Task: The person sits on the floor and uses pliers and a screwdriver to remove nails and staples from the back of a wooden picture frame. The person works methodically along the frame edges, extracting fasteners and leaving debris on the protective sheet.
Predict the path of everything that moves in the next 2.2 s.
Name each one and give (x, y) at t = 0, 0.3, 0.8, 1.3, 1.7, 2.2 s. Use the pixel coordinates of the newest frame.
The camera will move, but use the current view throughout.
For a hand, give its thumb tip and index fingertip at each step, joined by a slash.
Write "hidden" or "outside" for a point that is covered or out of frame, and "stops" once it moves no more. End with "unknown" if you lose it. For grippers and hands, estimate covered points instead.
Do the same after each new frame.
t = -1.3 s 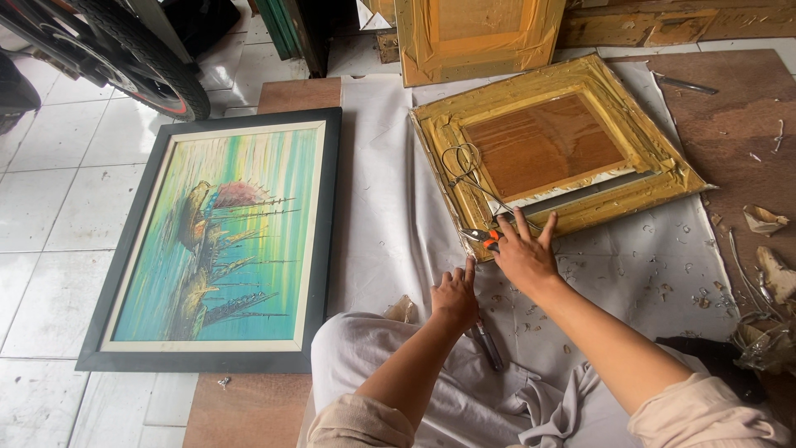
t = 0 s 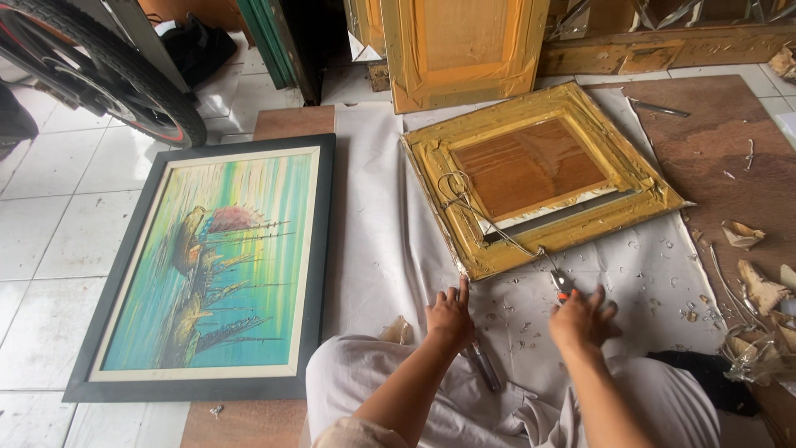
gold wooden picture frame with hanging wire: (537, 174) (542, 176) (573, 182) (547, 225) (486, 206) (488, 199)
orange and black pliers: (565, 289) (581, 311) stops
red and black screwdriver: (481, 363) (481, 363) (481, 363) (481, 363) (481, 363) (480, 335)
left hand: (470, 324)/(463, 279) (464, 312)/(457, 279) (448, 221)/(452, 231) (463, 266)/(466, 262) (440, 269)/(448, 269) (434, 283)/(446, 281)
right hand: (557, 306)/(574, 297) (491, 256)/(487, 284) (554, 266)/(549, 270) (632, 324)/(627, 313) (598, 243)/(578, 256) (478, 349)/(479, 314)

